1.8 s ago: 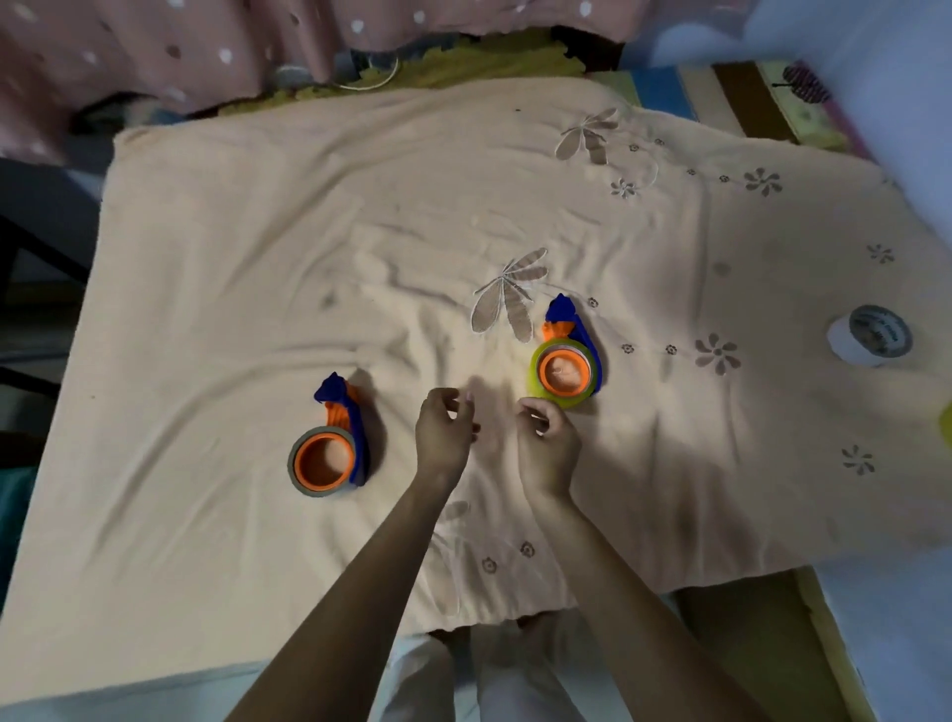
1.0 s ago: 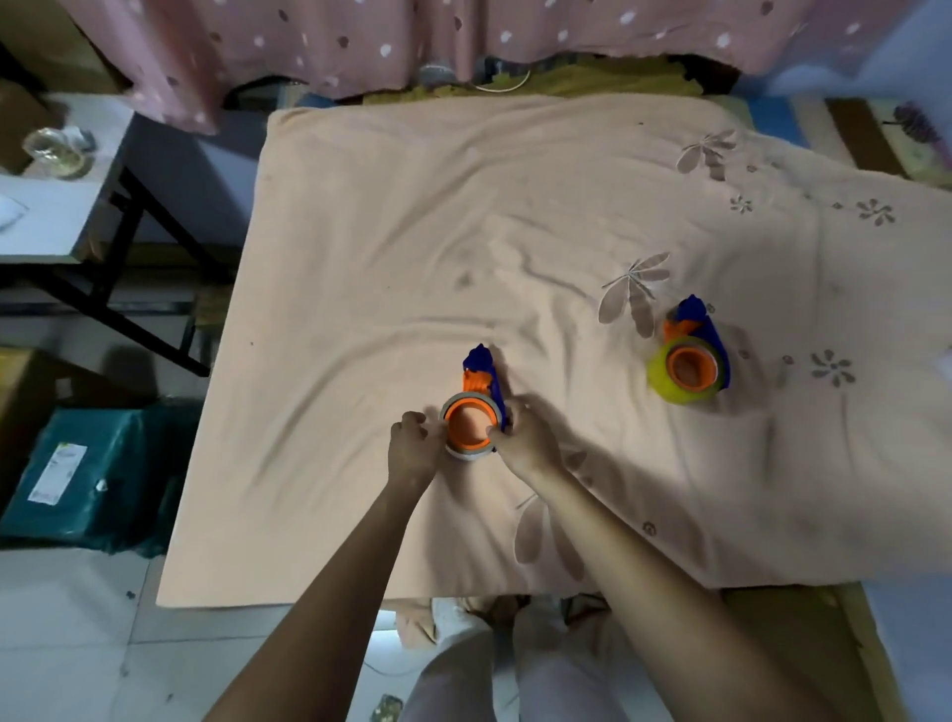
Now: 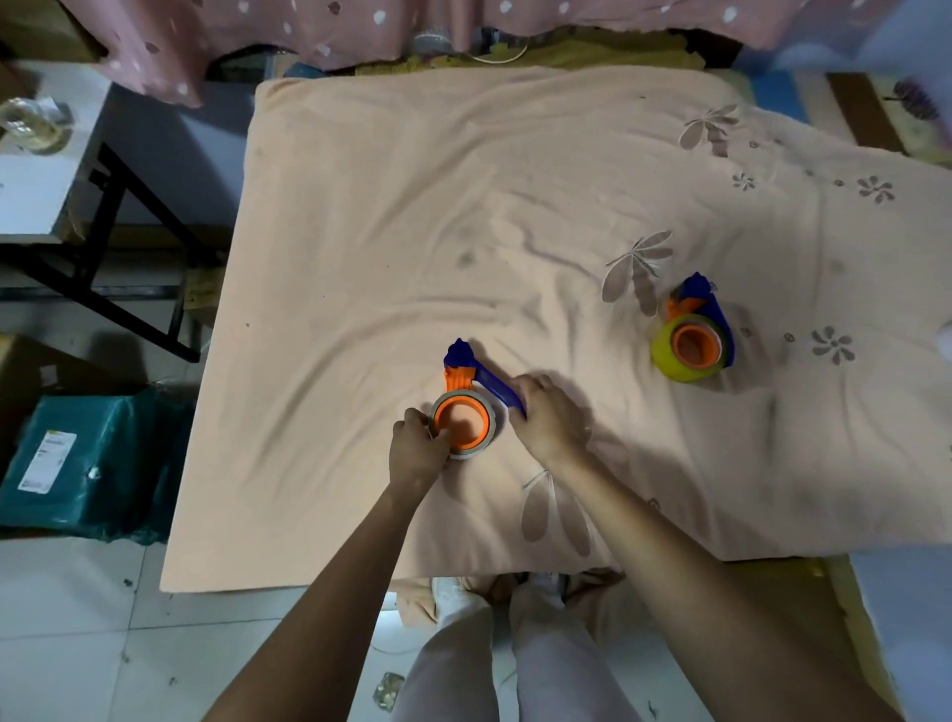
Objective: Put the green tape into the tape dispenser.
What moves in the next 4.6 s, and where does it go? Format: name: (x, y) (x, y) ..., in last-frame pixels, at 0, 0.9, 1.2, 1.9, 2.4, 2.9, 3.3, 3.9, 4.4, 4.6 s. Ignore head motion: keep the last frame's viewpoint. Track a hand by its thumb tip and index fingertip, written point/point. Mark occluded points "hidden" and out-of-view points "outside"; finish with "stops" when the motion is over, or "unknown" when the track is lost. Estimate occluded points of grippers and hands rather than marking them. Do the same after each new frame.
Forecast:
gray tape roll with green core: (464, 423) (463, 411) (473, 389) (660, 347) (910, 373) outside outside outside outside outside
left hand: (451, 430)/(432, 430) (449, 408)/(445, 410) (450, 382)/(455, 381) (634, 340)/(635, 340) (907, 373)/(907, 373) outside outside outside outside outside
right hand: (518, 408)/(513, 394) (493, 415)/(493, 407) (506, 390)/(510, 375) (708, 360)/(702, 340) outside outside outside outside outside outside

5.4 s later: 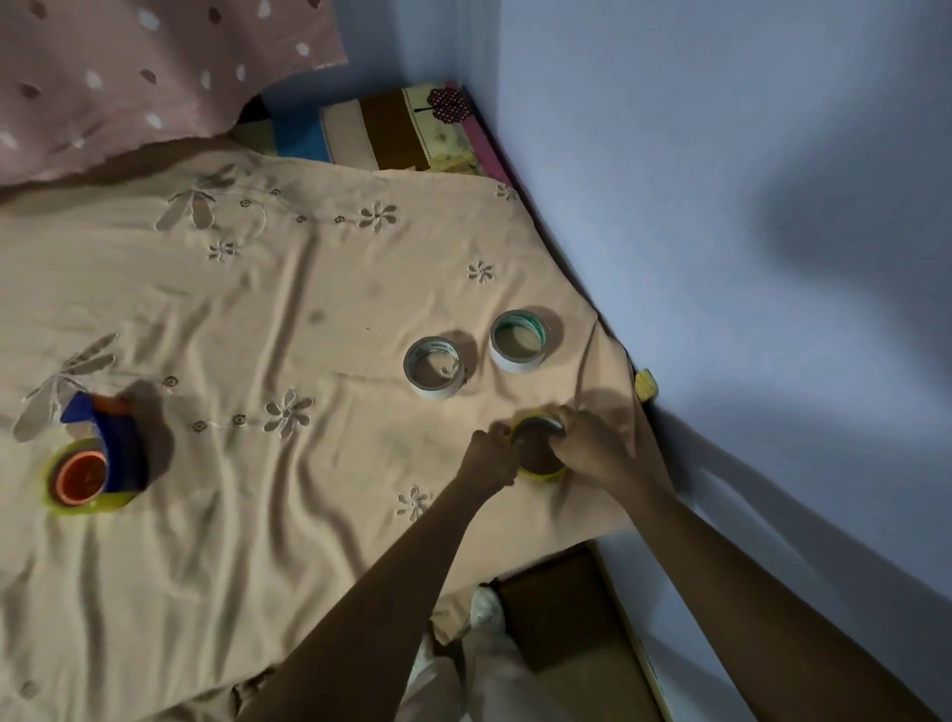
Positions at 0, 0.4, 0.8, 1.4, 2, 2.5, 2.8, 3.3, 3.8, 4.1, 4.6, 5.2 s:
yellow-green tape roll: (538, 444) (469, 432) (178, 556) outside outside outside outside outside outside outside outside outside
left hand: (516, 444)/(508, 435) (443, 444)/(440, 422) (139, 576)/(156, 538) outside outside outside outside outside outside outside outside outside
right hand: (550, 433)/(551, 408) (500, 421)/(489, 403) (218, 538)/(222, 510) outside outside outside outside outside outside outside outside outside

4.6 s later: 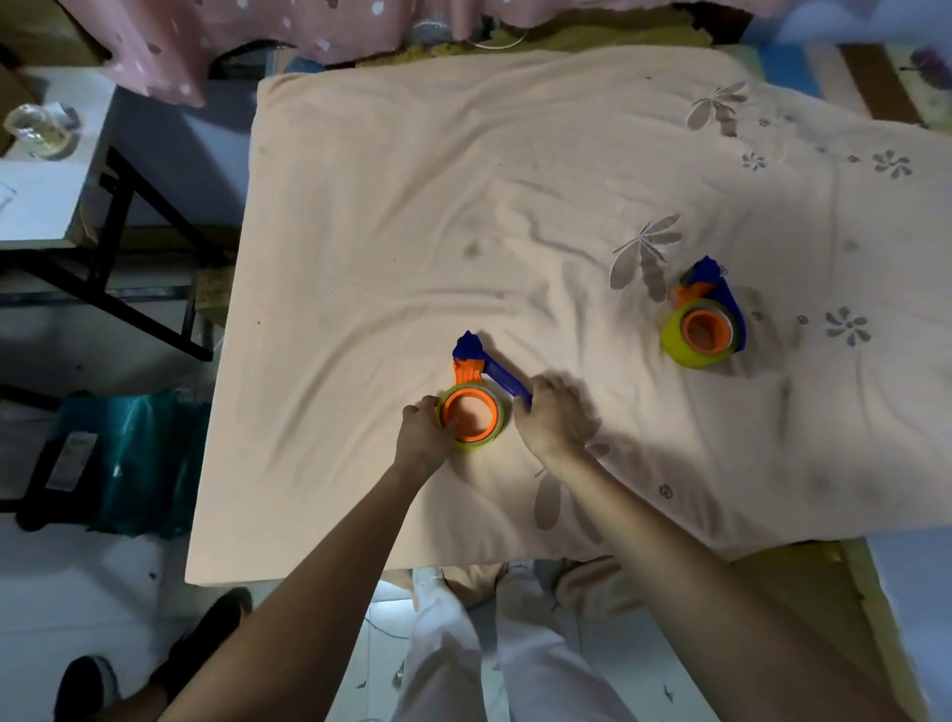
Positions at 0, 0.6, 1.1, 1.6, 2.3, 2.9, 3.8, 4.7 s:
orange and blue tape dispenser: (476, 390) (492, 387) (470, 355) (463, 352) (459, 359) (469, 360) (455, 359) (450, 354)
yellow-green tape roll: (472, 415) (488, 415) (465, 389) (458, 390) (469, 407) (465, 410) (462, 409) (457, 404)
left hand: (452, 423)/(444, 412) (468, 404)/(459, 412) (469, 379)/(483, 377) (455, 365)/(478, 371) (463, 379)/(485, 380) (460, 370)/(491, 394) (465, 378)/(489, 382) (465, 372)/(486, 371)
right hand: (524, 395)/(536, 385) (515, 412)/(521, 409) (489, 393)/(475, 394) (464, 373)/(463, 390) (459, 383)/(456, 396) (468, 391)/(471, 390) (457, 377)/(459, 386) (459, 372)/(455, 386)

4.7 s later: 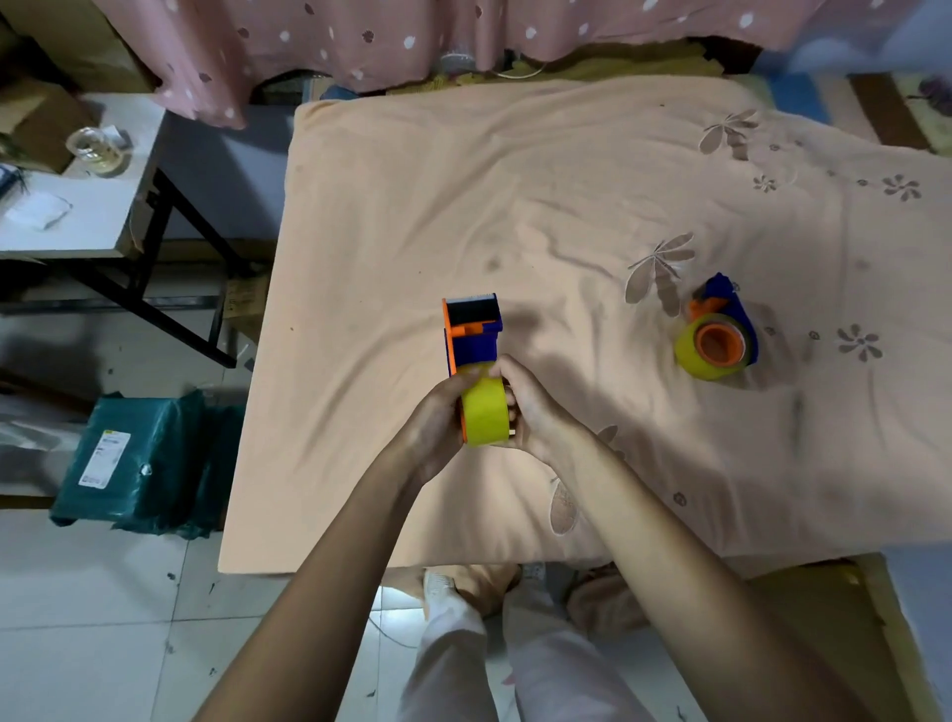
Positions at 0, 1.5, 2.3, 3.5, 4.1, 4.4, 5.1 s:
orange and blue tape dispenser: (476, 359) (486, 359) (508, 376) (500, 386) (498, 383) (509, 378) (516, 364)
yellow-green tape roll: (483, 405) (491, 404) (503, 424) (497, 434) (503, 431) (512, 427) (520, 413)
left hand: (492, 375)/(510, 375) (498, 411)/(519, 387) (515, 401)/(533, 401) (509, 411)/(525, 406) (511, 409)/(525, 406) (530, 410)/(538, 395) (535, 402)/(551, 387)
right hand: (485, 376)/(481, 389) (500, 374)/(496, 371) (529, 365)/(527, 370) (521, 375)/(522, 382) (512, 376)/(517, 380) (533, 354)/(535, 355) (537, 317)/(542, 324)

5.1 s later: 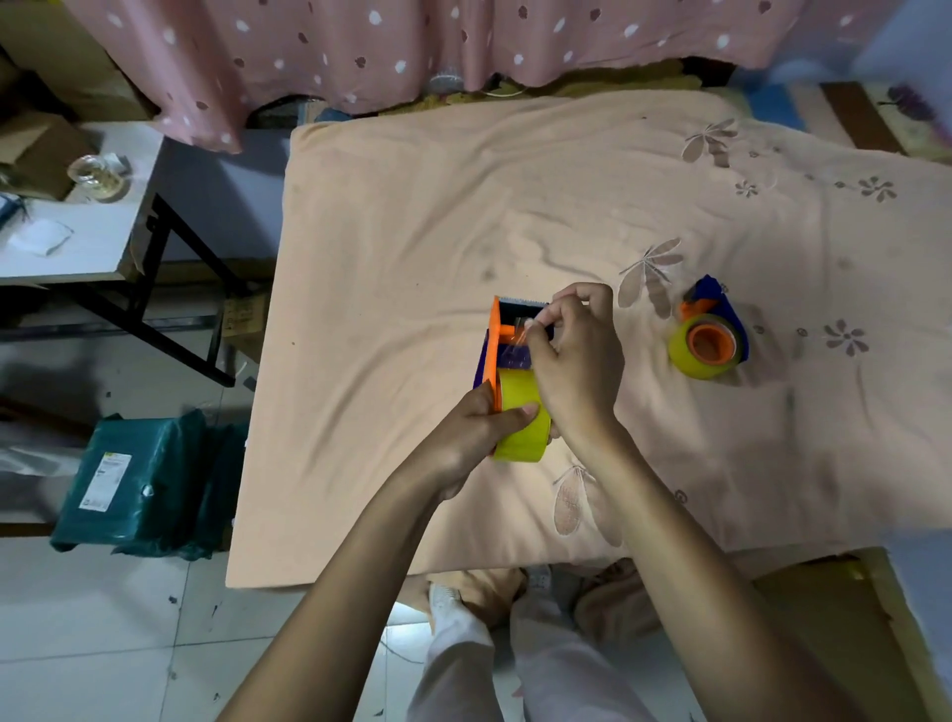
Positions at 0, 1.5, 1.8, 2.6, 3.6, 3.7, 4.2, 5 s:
orange and blue tape dispenser: (516, 368) (541, 351) (539, 350) (527, 338) (521, 362) (501, 348) (498, 400) (426, 314)
yellow-green tape roll: (522, 415) (535, 399) (528, 398) (518, 391) (495, 405) (474, 389) (464, 429) (397, 349)
left hand: (536, 404)/(551, 389) (539, 391)/(565, 376) (528, 388)/(553, 369) (530, 367)/(540, 377) (503, 373)/(518, 387) (462, 354)/(485, 376) (439, 390)/(475, 413) (315, 306)/(357, 334)
right hand: (535, 323)/(540, 329) (531, 284)/(536, 282) (529, 280)/(538, 280) (540, 262)/(540, 270) (572, 258)/(575, 245) (562, 287)/(572, 265) (603, 268)/(592, 245) (543, 329)/(521, 318)

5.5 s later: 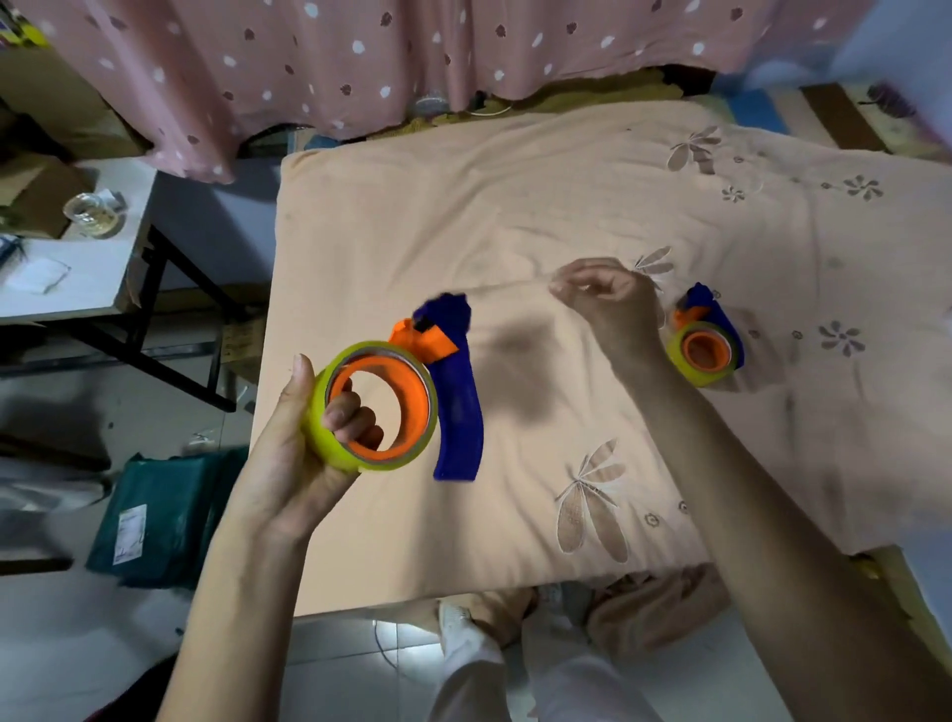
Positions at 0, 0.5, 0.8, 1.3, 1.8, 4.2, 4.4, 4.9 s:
orange and blue tape dispenser: (411, 378) (434, 419) (411, 424) (373, 340) (394, 317) (599, 329) stops
yellow-green tape roll: (372, 406) (390, 439) (367, 455) (356, 379) (389, 349) (598, 350) stops
left hand: (303, 352)/(341, 386) (327, 380)/(378, 412) (297, 390)/(338, 427) (266, 353)/(317, 381) (304, 325)/(354, 343) (584, 344)/(584, 368) (574, 349)/(560, 357) (572, 348)/(558, 356)
right hand: (548, 291)/(559, 284) (553, 267)/(557, 264) (574, 278)/(578, 276) (504, 383)/(495, 374) (438, 411)/(436, 388) (621, 357)/(626, 350) (620, 369)/(617, 365) (616, 389)/(620, 375)

